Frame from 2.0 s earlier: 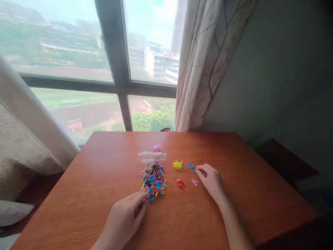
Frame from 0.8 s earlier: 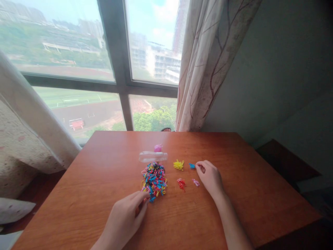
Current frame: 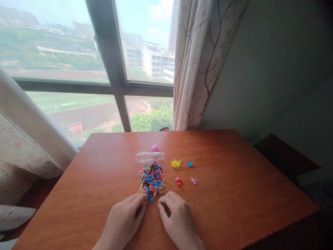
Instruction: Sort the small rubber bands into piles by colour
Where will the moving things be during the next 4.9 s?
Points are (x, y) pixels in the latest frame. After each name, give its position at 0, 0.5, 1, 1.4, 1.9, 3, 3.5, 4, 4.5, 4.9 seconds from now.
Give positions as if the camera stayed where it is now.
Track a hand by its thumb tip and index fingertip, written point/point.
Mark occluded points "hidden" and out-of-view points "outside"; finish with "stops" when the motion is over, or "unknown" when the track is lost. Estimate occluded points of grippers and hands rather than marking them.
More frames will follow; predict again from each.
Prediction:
blue rubber band: (150, 199) (151, 198) (156, 198) (187, 163) (190, 164) hidden hidden hidden hidden hidden
yellow rubber band: hidden hidden hidden hidden hidden (161, 190) (158, 197) (156, 201) (160, 199) (180, 164)
left hand: (143, 203)/(146, 205) (145, 205)/(149, 206) (148, 201)/(153, 202) (183, 164)/(183, 166) (188, 166)/(185, 161) (144, 200)/(147, 198) (143, 201)/(148, 199) (150, 207)/(154, 200) (149, 204)/(151, 209) (148, 205)/(150, 209)
right hand: (163, 204)/(159, 210) (163, 205)/(159, 209) (162, 205)/(159, 209) (163, 206)/(159, 208) (163, 206)/(159, 207) (166, 196)/(161, 195) (163, 199)/(161, 203) (161, 203)/(159, 206) (166, 199)/(164, 203) (184, 164)/(182, 166)

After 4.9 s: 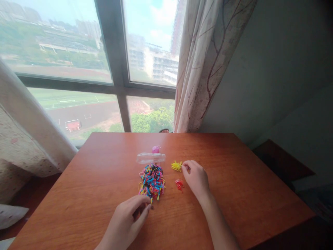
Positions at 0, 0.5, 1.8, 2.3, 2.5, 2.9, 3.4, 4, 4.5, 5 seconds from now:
yellow rubber band: (151, 201) (152, 201) (173, 165) hidden hidden hidden hidden hidden hidden hidden
blue rubber band: hidden hidden hidden hidden hidden hidden (160, 192) (190, 169) stops
left hand: (148, 207)/(150, 210) (148, 206)/(151, 210) (169, 165)/(168, 165) (146, 192)/(147, 194) (143, 202)/(145, 201) stops
right hand: (185, 167)/(183, 168) (185, 169)/(182, 170) (169, 209)/(164, 211) (166, 206)/(163, 208) (161, 204)/(160, 206) (164, 198)/(160, 200) (164, 196)/(160, 199) (193, 172)/(190, 173) (195, 170)/(192, 173) (192, 171)/(190, 173)

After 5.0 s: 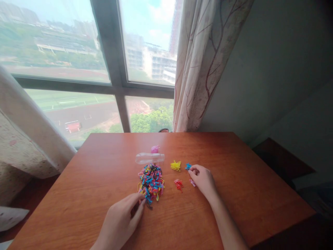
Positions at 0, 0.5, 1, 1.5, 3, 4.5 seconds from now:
yellow rubber band: (157, 197) (157, 197) (157, 197) (157, 197) (154, 202) (178, 168)
right hand: (191, 171)/(190, 173) (194, 171)/(193, 174) (195, 171)/(193, 173) (165, 201)/(162, 202) (159, 205)/(157, 209) (182, 173)/(180, 176)

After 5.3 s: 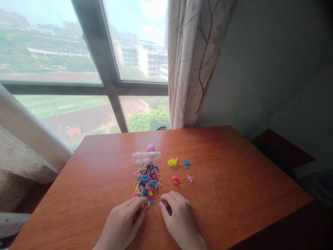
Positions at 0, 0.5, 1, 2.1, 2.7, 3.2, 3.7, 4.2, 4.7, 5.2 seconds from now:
yellow rubber band: (149, 203) (150, 204) (171, 162) hidden hidden hidden hidden hidden hidden hidden
blue rubber band: (152, 202) (153, 201) (153, 202) (167, 190) (187, 166) (186, 165) hidden hidden hidden hidden
left hand: (143, 207)/(148, 207) (145, 204)/(148, 207) (168, 162)/(170, 164) (142, 202)/(146, 203) (143, 204)/(147, 204) (142, 203)/(147, 203) (135, 199)/(139, 197) (139, 201)/(142, 201) (141, 203)/(145, 195) (143, 205)/(148, 204)
right hand: (164, 204)/(162, 207) (160, 204)/(157, 208) (161, 205)/(157, 208) (171, 192)/(169, 197) (192, 167)/(190, 170) (189, 169)/(188, 172) (161, 202)/(157, 204) (158, 194)/(154, 196) (156, 199)/(152, 201) (154, 201)/(151, 205)

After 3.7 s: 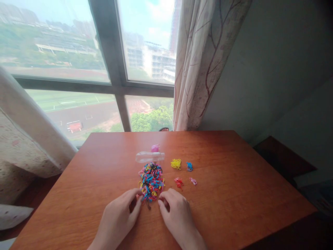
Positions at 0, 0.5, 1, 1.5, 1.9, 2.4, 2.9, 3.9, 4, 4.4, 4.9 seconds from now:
red rubber band: hidden hidden (154, 197) (153, 198) (155, 201) (156, 201) (180, 182) hidden hidden hidden hidden
red rubber band: hidden hidden hidden (151, 198) (152, 200) (151, 199) (151, 197) (180, 183) (179, 183) (179, 183) hidden
left hand: (139, 198)/(143, 196) (142, 200)/(145, 200) (145, 202)/(149, 194) (147, 204)/(151, 204) (148, 206)/(154, 198) (149, 204)/(153, 207) (147, 204)/(152, 203) (175, 180)/(173, 185) (173, 180)/(172, 185) (174, 180)/(173, 185) (143, 199)/(142, 203)
right hand: (163, 202)/(160, 204) (161, 194)/(158, 196) (159, 199)/(156, 201) (158, 201)/(155, 205) (158, 203)/(156, 206) (159, 200)/(157, 205) (184, 183)/(183, 187) (178, 207)/(172, 208) (178, 207)/(172, 208) (178, 207)/(173, 210) (172, 208)/(167, 211)

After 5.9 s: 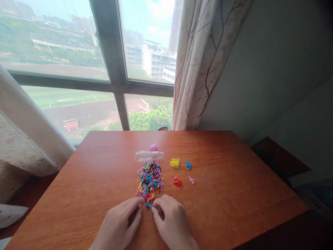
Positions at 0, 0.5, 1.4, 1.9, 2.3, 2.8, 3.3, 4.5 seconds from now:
blue rubber band: (148, 206) (149, 207) (190, 166) hidden hidden hidden hidden hidden
pink rubber band: hidden hidden hidden hidden hidden (152, 200) (152, 202) (193, 181)
left hand: (139, 209)/(145, 207) (139, 209)/(146, 208) (139, 208)/(146, 207) (140, 209)/(145, 207) (147, 203)/(146, 205) (143, 202)/(145, 201) (148, 205)/(147, 210) (145, 206)/(147, 207)
right hand: (157, 209)/(154, 213) (158, 209)/(154, 213) (195, 166)/(192, 169) (177, 188)/(173, 190) (159, 202)/(155, 203) (160, 202)/(156, 205) (158, 206)/(155, 207) (197, 181)/(195, 185)

